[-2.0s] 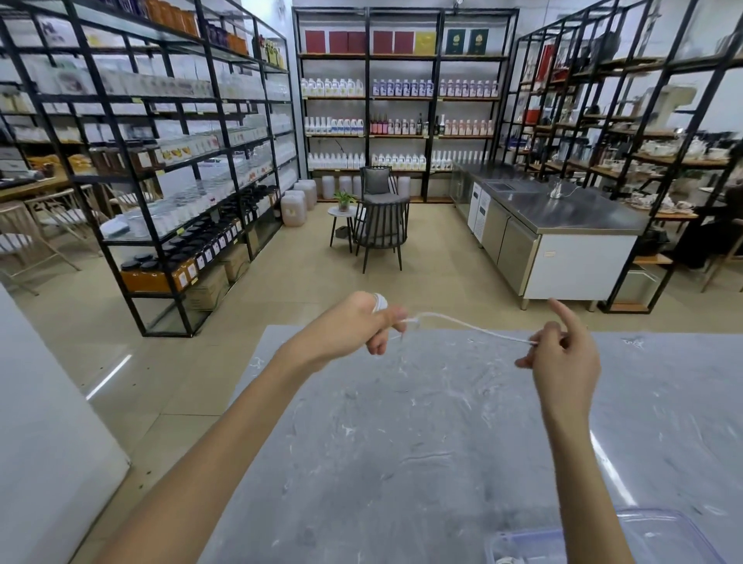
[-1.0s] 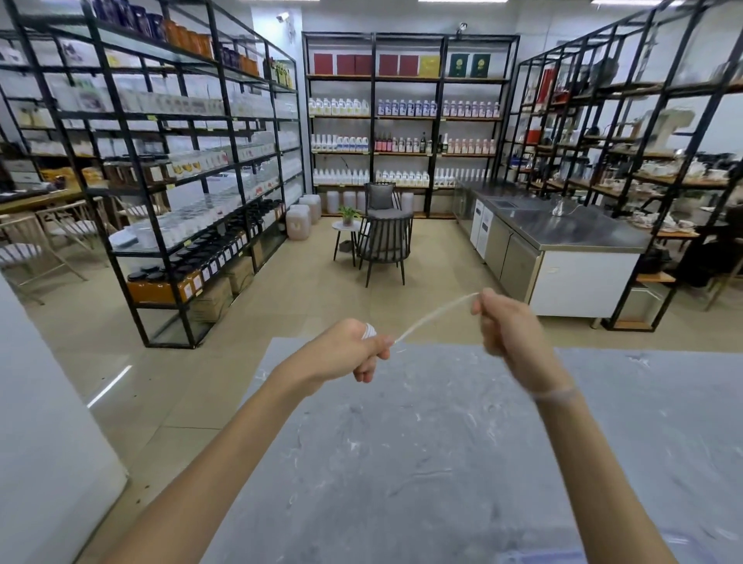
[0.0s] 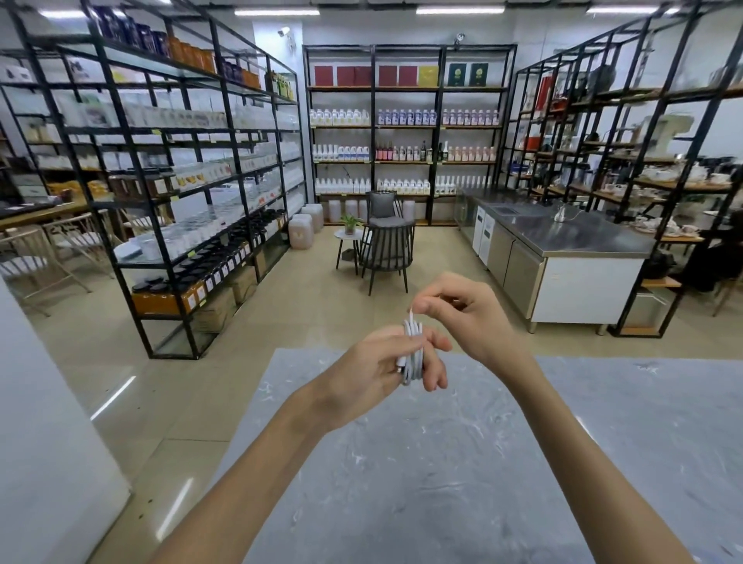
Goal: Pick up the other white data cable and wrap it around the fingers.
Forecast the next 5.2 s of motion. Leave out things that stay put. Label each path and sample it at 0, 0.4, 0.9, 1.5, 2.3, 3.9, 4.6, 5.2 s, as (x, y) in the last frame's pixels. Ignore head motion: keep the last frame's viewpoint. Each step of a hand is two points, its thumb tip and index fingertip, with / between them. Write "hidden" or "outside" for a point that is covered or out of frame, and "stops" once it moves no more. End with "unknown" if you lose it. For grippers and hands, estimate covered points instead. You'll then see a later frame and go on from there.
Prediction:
white data cable: (411, 351) (365, 321) (404, 395) (482, 400) (677, 438) (684, 441) (693, 439) (678, 445)
left hand: (420, 328)/(441, 356) (373, 313)/(400, 295) (391, 340)/(448, 396) (481, 349)/(515, 392) (688, 380)/(674, 465) (680, 422)/(692, 421) (692, 436)/(662, 410) (672, 418)/(683, 427)
right hand: (415, 303)/(412, 309) (373, 358)/(351, 366) (419, 347)/(418, 352) (497, 437)/(493, 432) (695, 426)/(669, 416) (685, 432)/(656, 400) (699, 420)/(663, 398) (678, 428)/(649, 393)

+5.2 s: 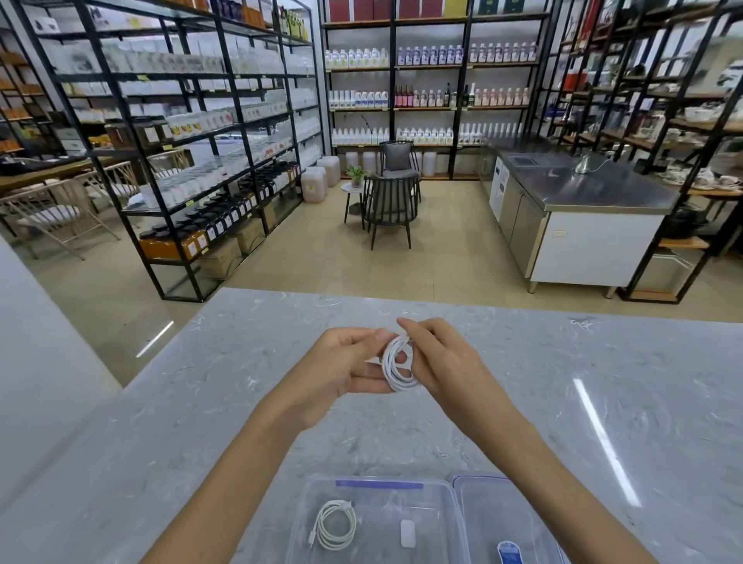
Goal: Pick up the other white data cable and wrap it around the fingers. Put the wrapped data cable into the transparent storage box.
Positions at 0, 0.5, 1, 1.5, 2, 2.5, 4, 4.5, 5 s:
white data cable: (399, 363) (397, 374) (412, 375) (418, 380) (391, 377) (390, 385) (395, 362) (417, 351) (383, 380)
left hand: (391, 336)/(410, 347) (381, 364)/(398, 351) (397, 357)/(404, 360) (399, 366)/(415, 348) (373, 358)/(395, 360) (369, 348)/(394, 367) (371, 339)/(393, 340) (394, 326)/(418, 321) (367, 359)/(382, 355)
right hand: (409, 348)/(395, 315) (405, 354)/(391, 343) (415, 354)/(409, 349) (445, 349)/(421, 336) (397, 368)/(381, 364) (413, 365)/(396, 366) (399, 353)/(397, 322) (452, 313)/(450, 308) (414, 371)/(397, 360)

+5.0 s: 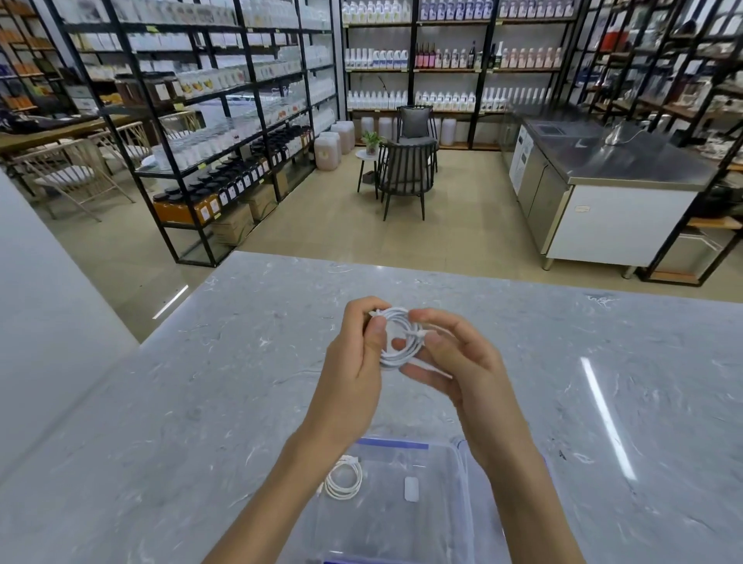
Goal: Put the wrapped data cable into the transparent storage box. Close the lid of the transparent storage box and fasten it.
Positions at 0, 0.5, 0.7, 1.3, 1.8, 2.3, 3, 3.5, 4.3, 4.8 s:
white data cable: (397, 337) (393, 421) (395, 466) (380, 476) (382, 469) stops
transparent storage box with blue latches: (389, 500) (389, 500) (389, 500) (365, 496) (375, 496) (383, 497) (385, 503) stops
transparent lid with blue label: (505, 506) (505, 506) (505, 506) (505, 506) (505, 506) (505, 506) (557, 528) (514, 443) (381, 484) (375, 483)
left hand: (381, 317)/(396, 313) (376, 406)/(382, 389) (328, 452)/(321, 427) (314, 490)/(310, 439) (311, 483)/(313, 437) (334, 455)/(324, 422) (499, 439)/(494, 435) (447, 401)/(436, 386) (316, 477)/(310, 467) (314, 474)/(311, 460)
right hand: (428, 331)/(411, 318) (403, 417)/(396, 402) (403, 466)/(399, 455) (404, 454)/(390, 479) (446, 473)/(457, 452) (482, 507)/(480, 491) outside (576, 511)/(584, 482) (463, 521)/(478, 484) (459, 518)/(478, 481)

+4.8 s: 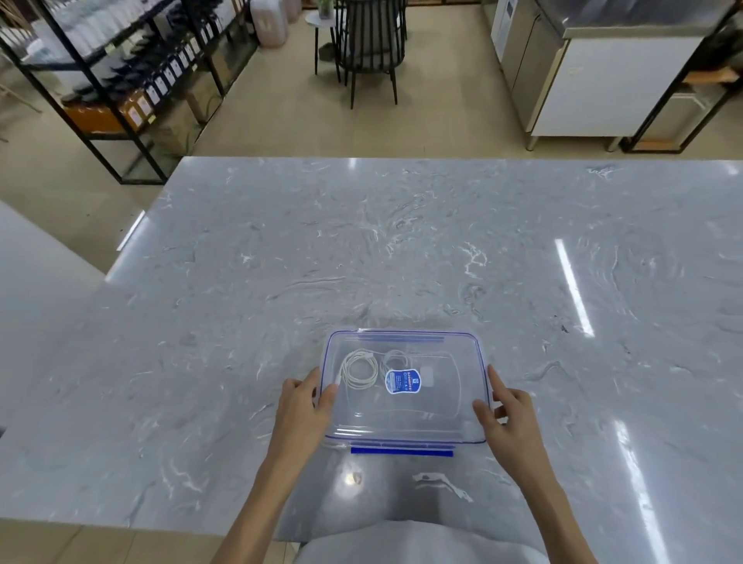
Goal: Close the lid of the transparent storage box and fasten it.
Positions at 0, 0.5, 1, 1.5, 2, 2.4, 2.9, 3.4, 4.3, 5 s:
left hand: (330, 381)/(323, 368) (329, 381)/(323, 365) (330, 379)/(324, 363) (333, 382)/(317, 359) (387, 352)/(371, 311) (385, 356)/(371, 319) (411, 347)/(402, 318) (409, 344)/(416, 322) (378, 360)/(381, 331) (369, 455)/(375, 401)
right hand: (477, 399)/(493, 364) (477, 397)/(491, 365) (476, 394)/(488, 365) (474, 396)/(487, 366) (412, 367)/(436, 326) (419, 364)/(437, 328) (403, 395)/(414, 353) (399, 396)/(413, 353) (446, 399)/(435, 369) (432, 445)/(432, 408)

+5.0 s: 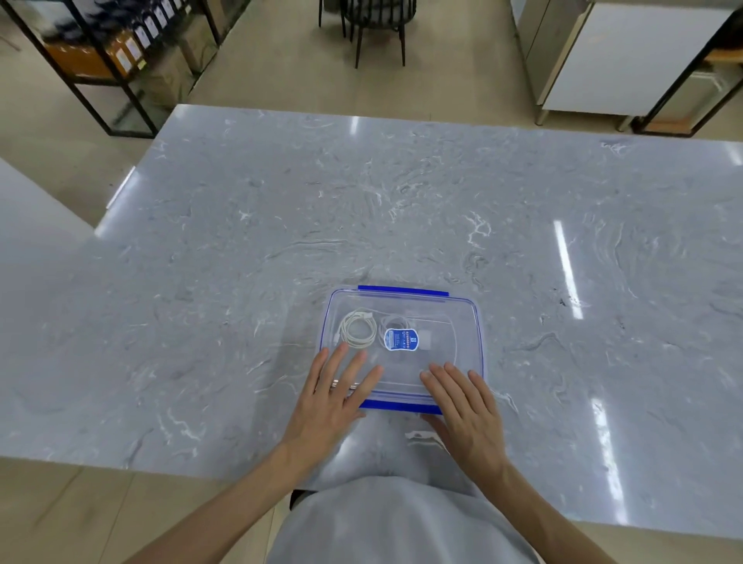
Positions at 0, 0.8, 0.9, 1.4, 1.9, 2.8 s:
transparent storage box with blue latches: (402, 352) (401, 351) (402, 350) (402, 349) (401, 345) (413, 216)
transparent lid with blue label: (402, 344) (401, 343) (402, 343) (401, 342) (402, 340) (413, 211)
left hand: (364, 412)/(373, 361) (371, 401)/(376, 364) (370, 401)/(376, 364) (380, 400)/(377, 359) (386, 395)/(377, 353) (401, 265)/(394, 223)
right hand: (426, 405)/(429, 371) (422, 410)/(427, 374) (421, 410)/(427, 374) (423, 401)/(435, 359) (452, 352)/(447, 322) (423, 248)/(432, 228)

